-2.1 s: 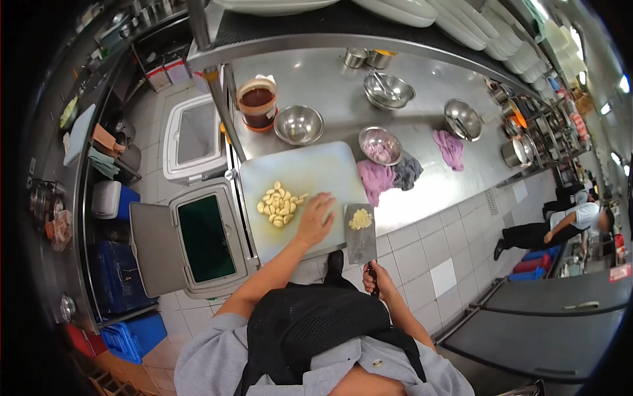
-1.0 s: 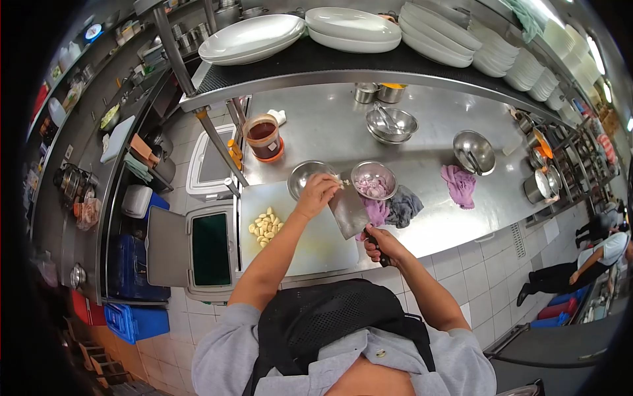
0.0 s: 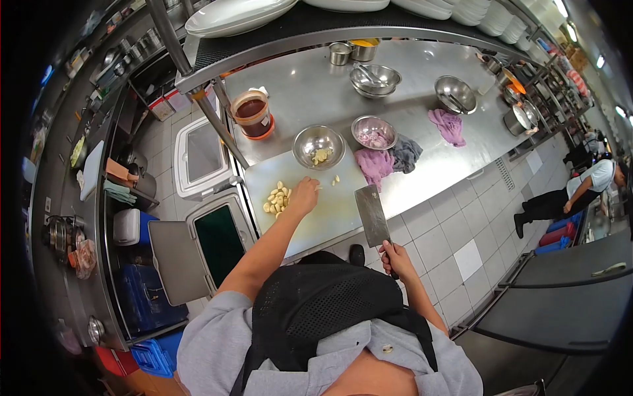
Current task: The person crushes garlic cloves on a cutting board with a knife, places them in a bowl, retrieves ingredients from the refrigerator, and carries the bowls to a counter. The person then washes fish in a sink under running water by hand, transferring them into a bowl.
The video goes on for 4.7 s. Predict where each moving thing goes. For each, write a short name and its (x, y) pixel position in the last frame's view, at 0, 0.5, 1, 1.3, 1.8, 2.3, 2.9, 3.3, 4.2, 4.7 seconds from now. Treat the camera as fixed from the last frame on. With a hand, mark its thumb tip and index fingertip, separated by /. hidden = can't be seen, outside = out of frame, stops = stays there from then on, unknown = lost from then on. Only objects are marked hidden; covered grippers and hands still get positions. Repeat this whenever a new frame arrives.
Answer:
cleaver with black handle: (373, 219) (376, 219) (362, 208) (347, 222) (371, 218) (350, 216) (373, 219) (369, 216) (351, 214) (339, 223)
pile of peeled garlic cloves: (277, 199) (277, 199) (277, 201) (282, 202) (282, 202) (282, 202) (292, 202) (329, 210) (302, 211) (284, 206)
left hand: (318, 190)/(318, 182) (339, 193)/(338, 185) (307, 195)/(308, 187) (286, 206)/(283, 196) (322, 215)/(319, 201) (342, 184)/(335, 169) (304, 207)/(298, 190) (335, 215)/(335, 201) (308, 213)/(308, 205) (290, 214)/(287, 201)
right hand: (385, 239)/(382, 251) (389, 239)/(385, 250) (368, 247)/(376, 244) (354, 252)/(365, 250) (389, 238)/(381, 247) (363, 226)/(359, 238) (389, 239)/(388, 249) (381, 242)/(378, 250) (352, 249)/(359, 254) (343, 255)/(356, 254)

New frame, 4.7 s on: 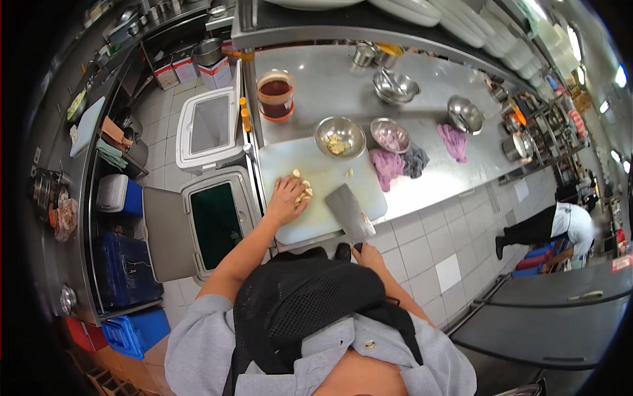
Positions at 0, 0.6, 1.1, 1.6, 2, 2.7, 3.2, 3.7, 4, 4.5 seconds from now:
cleaver with black handle: (350, 215) (378, 212) (367, 219) (381, 182) (385, 212) (394, 202) (418, 195) (359, 210) (375, 203) (373, 206)
pile of peeled garlic cloves: (302, 191) (302, 191) (302, 191) (302, 191) (302, 191) (344, 203) (301, 196) stops
left hand: (307, 198)/(306, 185) (349, 195)/(346, 181) (369, 196)/(363, 180) (359, 122)/(360, 121) (306, 165)/(301, 152) (344, 210)/(346, 198) (306, 196)/(304, 188) (316, 203)/(319, 193) (331, 200)/(331, 185) (368, 182)/(353, 163)
right hand: (351, 247)/(362, 247) (393, 232)/(383, 241) (376, 234)/(371, 243) (398, 208)/(400, 219) (395, 236)/(397, 244) (382, 238)/(385, 243) (380, 226)/(385, 229) (359, 240)/(367, 244) (385, 229)/(382, 237) (385, 224)/(377, 237)

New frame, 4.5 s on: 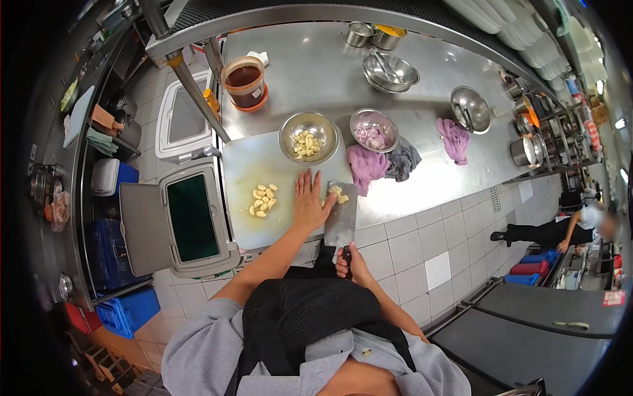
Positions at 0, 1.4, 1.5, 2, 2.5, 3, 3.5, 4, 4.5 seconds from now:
cleaver with black handle: (340, 218) (333, 233) (325, 234) (358, 231) (312, 228) (347, 230) (340, 206) (360, 237) (317, 227)
pile of peeled garlic cloves: (263, 200) (305, 211) (303, 211) (259, 207) (256, 207) (256, 207) (256, 207) (275, 204) (283, 220)
left hand: (333, 192)/(318, 169) (305, 223)/(304, 207) (299, 224)/(297, 211) (258, 214)/(254, 204) (254, 215)/(250, 200) (309, 207)/(304, 189) (326, 156)/(327, 143) (276, 208)/(278, 198) (251, 209)/(248, 191)
right hand: (352, 239)/(340, 253) (317, 275)/(323, 277) (309, 273)/(316, 277) (306, 261)/(313, 263) (306, 262)/(314, 264) (357, 254)/(349, 263) (358, 238)/(354, 247) (352, 268)/(355, 276) (308, 266)/(313, 269)

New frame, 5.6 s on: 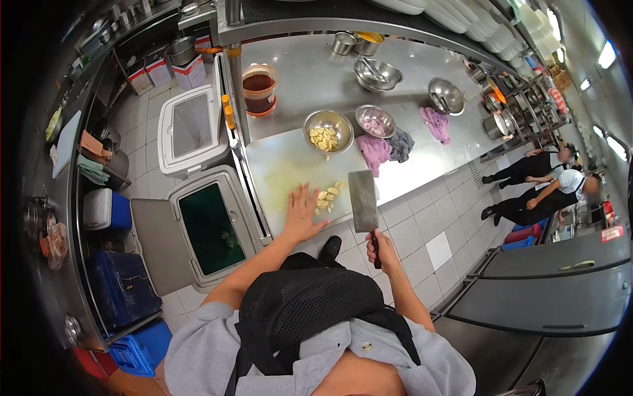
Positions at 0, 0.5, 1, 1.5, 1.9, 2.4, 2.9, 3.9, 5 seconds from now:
cleaver with black handle: (364, 204) (345, 209) (391, 191) (400, 190) (385, 186) (385, 206) (326, 185) (257, 202) hidden
pile of peeled garlic cloves: (325, 198) (337, 179) (327, 134) stops
left hand: (322, 211)/(318, 188) (346, 181)/(344, 170) (325, 135)/(323, 131) (339, 172)/(338, 171) (341, 134)/(341, 130) (339, 177)/(341, 175) (267, 175)/(264, 163) (206, 230)/(201, 222) (328, 141)/(326, 144)
right hand: (378, 230)/(369, 239) (356, 220)/(350, 235) (407, 214)/(399, 226) (415, 211)/(407, 223) (404, 207)/(396, 219) (400, 225)/(390, 236) (348, 215)/(350, 213) (270, 223)/(265, 229) (561, 270)/(560, 266)

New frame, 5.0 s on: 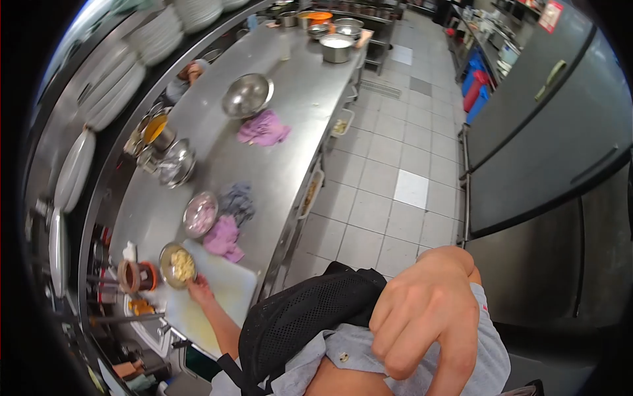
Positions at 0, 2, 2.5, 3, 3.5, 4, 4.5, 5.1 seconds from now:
lower refrigerator door: (529, 272) (495, 302) (484, 345) (476, 359) stops
steel container of sliced red onion: hidden (541, 251) (541, 251) (541, 251) (543, 252) (543, 251) (543, 251) (525, 252)
left hand: (187, 272)/(192, 271) (414, 144)/(413, 145) (413, 164)/(412, 165) (494, 209)/(492, 211) (544, 245)/(539, 244) (542, 247)/(539, 246) (541, 246)/(537, 244) (521, 249)/(518, 245)
right hand: (436, 391)/outside (462, 289)/(457, 292) (447, 371)/(443, 370) (531, 263)/(532, 266) (548, 257)/(549, 261) (549, 259)/(551, 261) (549, 258)/(550, 260) (549, 251)/(547, 255)

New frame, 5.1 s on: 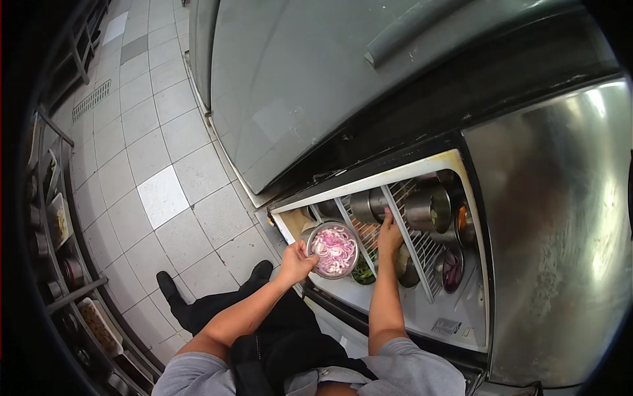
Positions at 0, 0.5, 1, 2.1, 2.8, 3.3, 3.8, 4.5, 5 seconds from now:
lower refrigerator door: (341, 332) (341, 332) (341, 332) (341, 332) (341, 332) (341, 332) (341, 332) outside hidden
steel container of sliced red onion: (331, 249) (324, 259) (321, 261) (340, 244) (354, 238) (363, 225) (372, 203) (372, 203) hidden
handful of shredded ginger: hidden hidden hidden (384, 219) (373, 287) (370, 294) (364, 338) hidden hidden
left hand: (318, 253)/(305, 254) (307, 264)/(296, 264) (305, 265)/(295, 265) (327, 242)/(318, 239) (342, 240)/(335, 238) (358, 223)/(351, 222) (342, 237)/(340, 228) unknown
right hand: (388, 209)/(390, 209) (373, 201)/(388, 200) (380, 198)/(387, 197) (375, 221)/(382, 221) (390, 285)/(385, 280) (389, 290)/(381, 287) (382, 332)/(374, 330) outside/(198, 392) (94, 365)/(88, 351)

